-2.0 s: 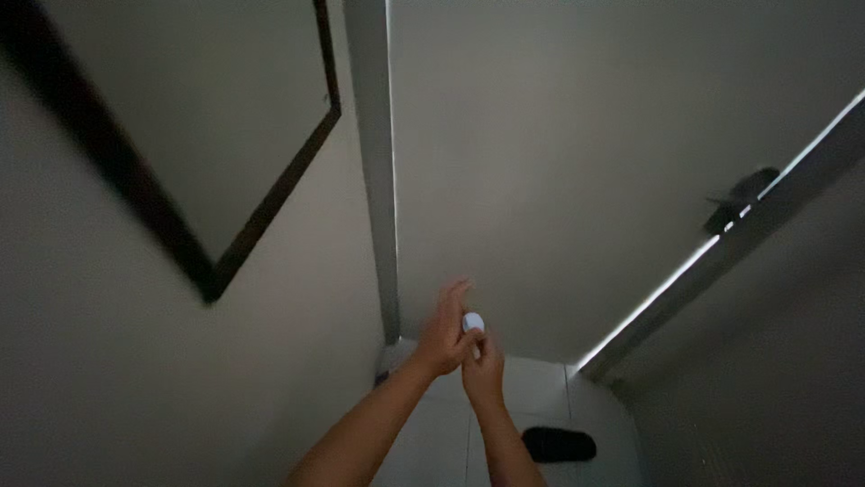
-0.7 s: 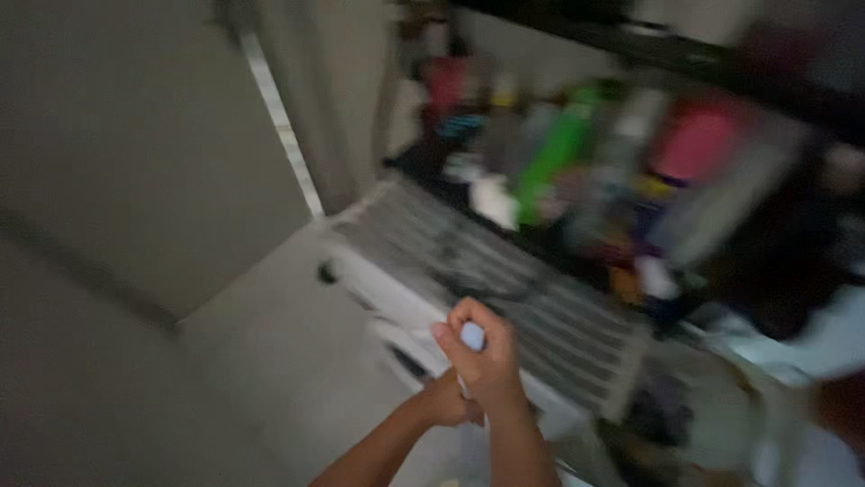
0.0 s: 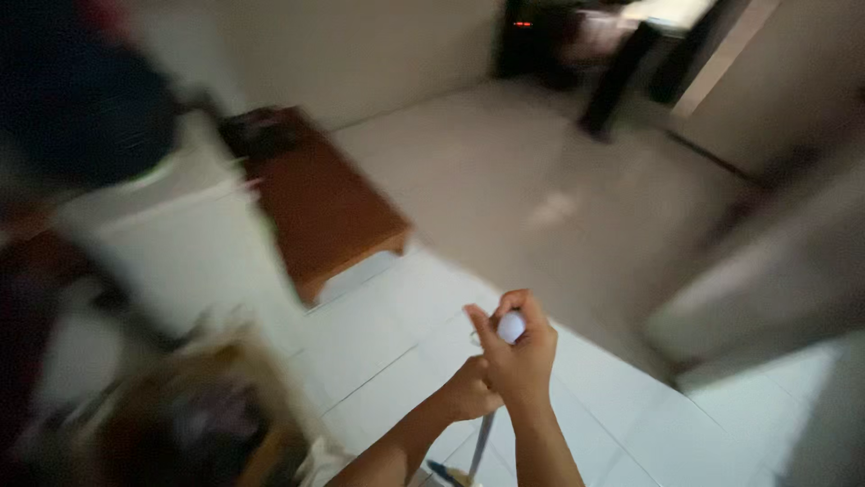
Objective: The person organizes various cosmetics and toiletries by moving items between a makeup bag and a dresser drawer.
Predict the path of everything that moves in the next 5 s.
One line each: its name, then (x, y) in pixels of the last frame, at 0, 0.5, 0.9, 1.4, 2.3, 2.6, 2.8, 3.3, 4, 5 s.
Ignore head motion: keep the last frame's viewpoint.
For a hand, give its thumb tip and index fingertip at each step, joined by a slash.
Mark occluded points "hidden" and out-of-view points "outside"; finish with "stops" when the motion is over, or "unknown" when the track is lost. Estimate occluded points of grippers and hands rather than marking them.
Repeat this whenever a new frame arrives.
broom with pale handle and blue bristles: (487, 422) (621, 401) (706, 463) outside outside outside outside outside outside outside
left hand: (520, 394)/(527, 374) (580, 405)/(593, 353) (674, 461)/(710, 433) outside outside outside outside outside outside outside
right hand: (471, 309)/(498, 318) (636, 342)/(646, 367) (708, 403)/(721, 428) outside outside outside outside outside outside outside

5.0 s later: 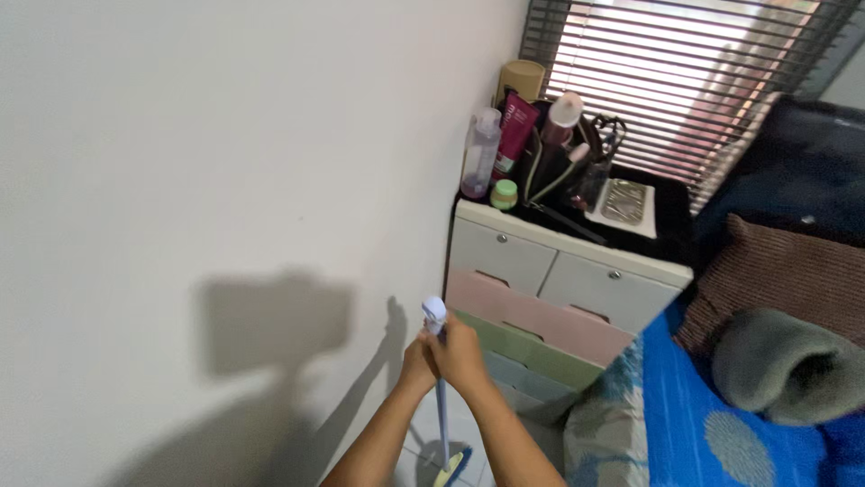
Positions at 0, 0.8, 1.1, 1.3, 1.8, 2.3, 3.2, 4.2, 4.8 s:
broom with pale handle and blue bristles: (441, 392) (453, 280) (440, 236) stops
large pink tube with white cap: (560, 122) (560, 122) (560, 122) (560, 122) (552, 114) (576, 88) (597, 92) (596, 96) (570, 88)
left hand: (449, 343)/(442, 332) (454, 297)/(445, 308) (471, 272)/(465, 284) (498, 225)/(490, 215) (532, 128)/(535, 115) (532, 126)/(539, 119) (513, 184)/(508, 182) (523, 170)/(517, 171) (531, 172)/(524, 166)
right hand: (421, 332)/(431, 320) (422, 274)/(429, 263) (456, 245)/(455, 232) (502, 207)/(505, 195) (536, 128)/(555, 91) (575, 85)/(601, 59) (597, 88)/(622, 64) (595, 93)/(620, 73) (568, 76)/(587, 63)

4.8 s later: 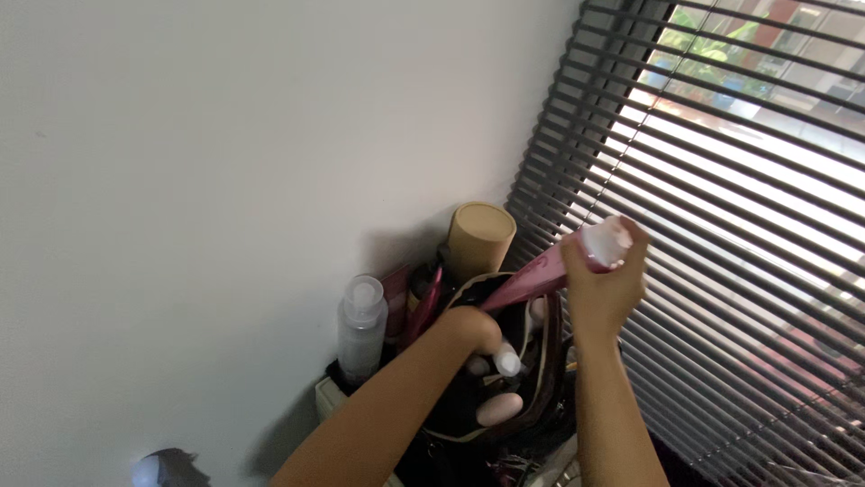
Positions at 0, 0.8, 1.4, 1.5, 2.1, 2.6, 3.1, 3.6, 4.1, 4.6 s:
large pink tube with white cap: (554, 268) (514, 287) stops
small white bottle: (506, 357) (524, 323) (528, 323) (528, 320) (538, 307) stops
round black compact: hidden hidden hidden hidden hidden hidden (547, 411) (642, 445) outside outside
left hand: (493, 354)/(493, 336) (523, 328)/(517, 306) (491, 354)/(513, 353) (484, 353)/(499, 353) (480, 332)/(483, 328) (585, 411)/(588, 378) (542, 376)/(559, 358) (543, 370)/(565, 364) (549, 372)/(567, 369) (531, 379)/(549, 366)
right hand: (566, 238)/(617, 224) (515, 334)/(516, 302) (526, 332)/(525, 307) (523, 329)/(521, 302) (504, 351)/(509, 348) (577, 416)/(576, 399) (534, 452)/(539, 392) (628, 451)/(637, 445) (613, 479)/(632, 474) (559, 454)/(562, 444)

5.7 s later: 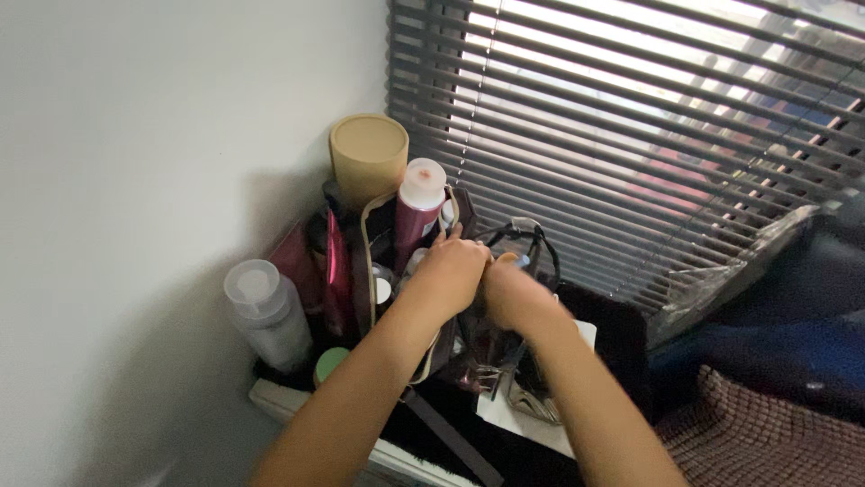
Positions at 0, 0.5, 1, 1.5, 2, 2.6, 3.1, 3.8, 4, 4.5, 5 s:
small clear plastic box: hidden (573, 266) (597, 361) (610, 366) stops
pair of small white cream tubes: hidden hidden hidden hidden hidden (495, 325) (548, 263) (510, 349) (451, 403) outside outside
left hand: (467, 270)/(480, 264) (473, 265)/(485, 253) (480, 269)/(490, 261) (467, 283)/(489, 256) (469, 283)/(491, 253) (456, 277)/(489, 265) (499, 243)/(519, 212) (536, 377)/(541, 305) (478, 430)/(482, 381) outside outside
right hand: (488, 297)/(478, 286) (558, 306)/(585, 239) (584, 373)/(577, 315) (487, 321)/(480, 309) (481, 319)/(470, 303) (491, 300)/(489, 306) (530, 243)/(529, 223) (554, 384)/(541, 312) (493, 455)/(506, 369) outside outside

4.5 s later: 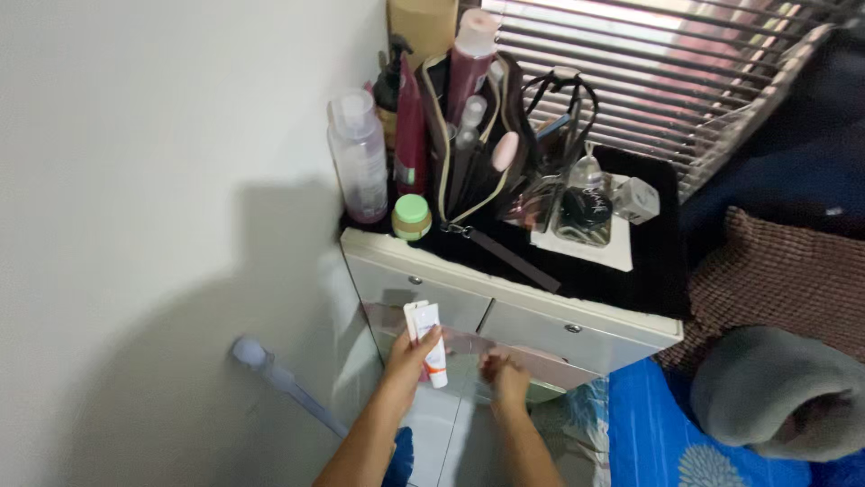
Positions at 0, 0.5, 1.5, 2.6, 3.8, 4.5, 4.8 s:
pair of small white cream tubes: (427, 341) (404, 395) (385, 427) (374, 350) (414, 358) hidden hidden
pink dresser drawer: (489, 358) (478, 367) (470, 408) (452, 403) stops
left hand: (438, 334)/(439, 328) (415, 388)/(415, 386) (398, 416)/(397, 409) (379, 358)/(379, 351) (421, 355)/(421, 352) (415, 378)/(417, 377) (409, 378)/(409, 379)
right hand: (495, 357)/(490, 354) (479, 370)/(470, 368) (439, 430)/(444, 420) (445, 357)/(448, 349) (428, 360)/(426, 347) (430, 381)/(430, 375) (420, 384)/(429, 384)

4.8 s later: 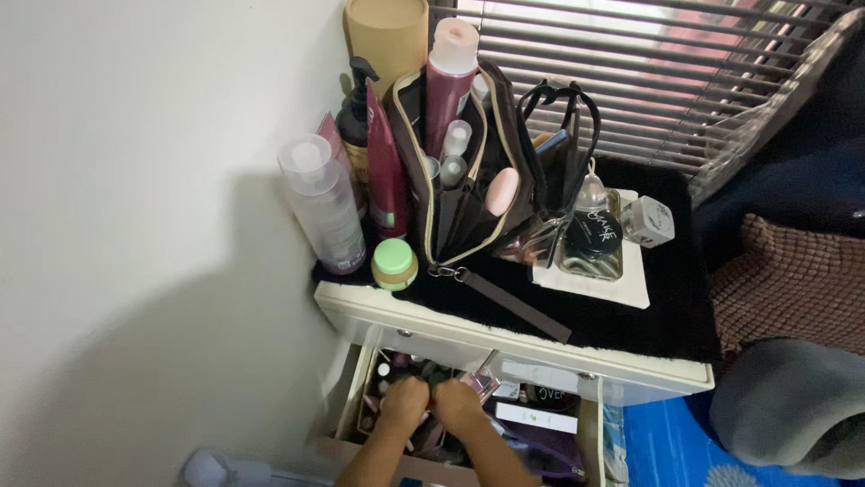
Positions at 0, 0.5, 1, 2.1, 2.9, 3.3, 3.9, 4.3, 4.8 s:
small clear plastic box: (649, 221) (649, 221) (648, 228) (521, 391) (514, 383) (514, 383) (514, 383) (514, 383) hidden
shiny pink makeup palette: (481, 384) (481, 384) (481, 384) (481, 384) (523, 389) (543, 392) (548, 399) hidden hidden
left hand: (417, 397)/(417, 397) (424, 411)/(430, 400) (510, 288)/(518, 263) (504, 308)/(496, 267) (502, 309)/(491, 271) (497, 344)/(500, 326) (508, 413)/(507, 394) (500, 413)/(501, 386) (514, 418)/(526, 405)
right hand: (430, 406)/(439, 405) (439, 402)/(445, 403) (629, 225)/(649, 223) (507, 402)/(532, 375) (462, 384)/(472, 370) (556, 410)/(548, 392) (554, 414)/(549, 401) (544, 409)/(543, 395) (539, 411)/(535, 405)

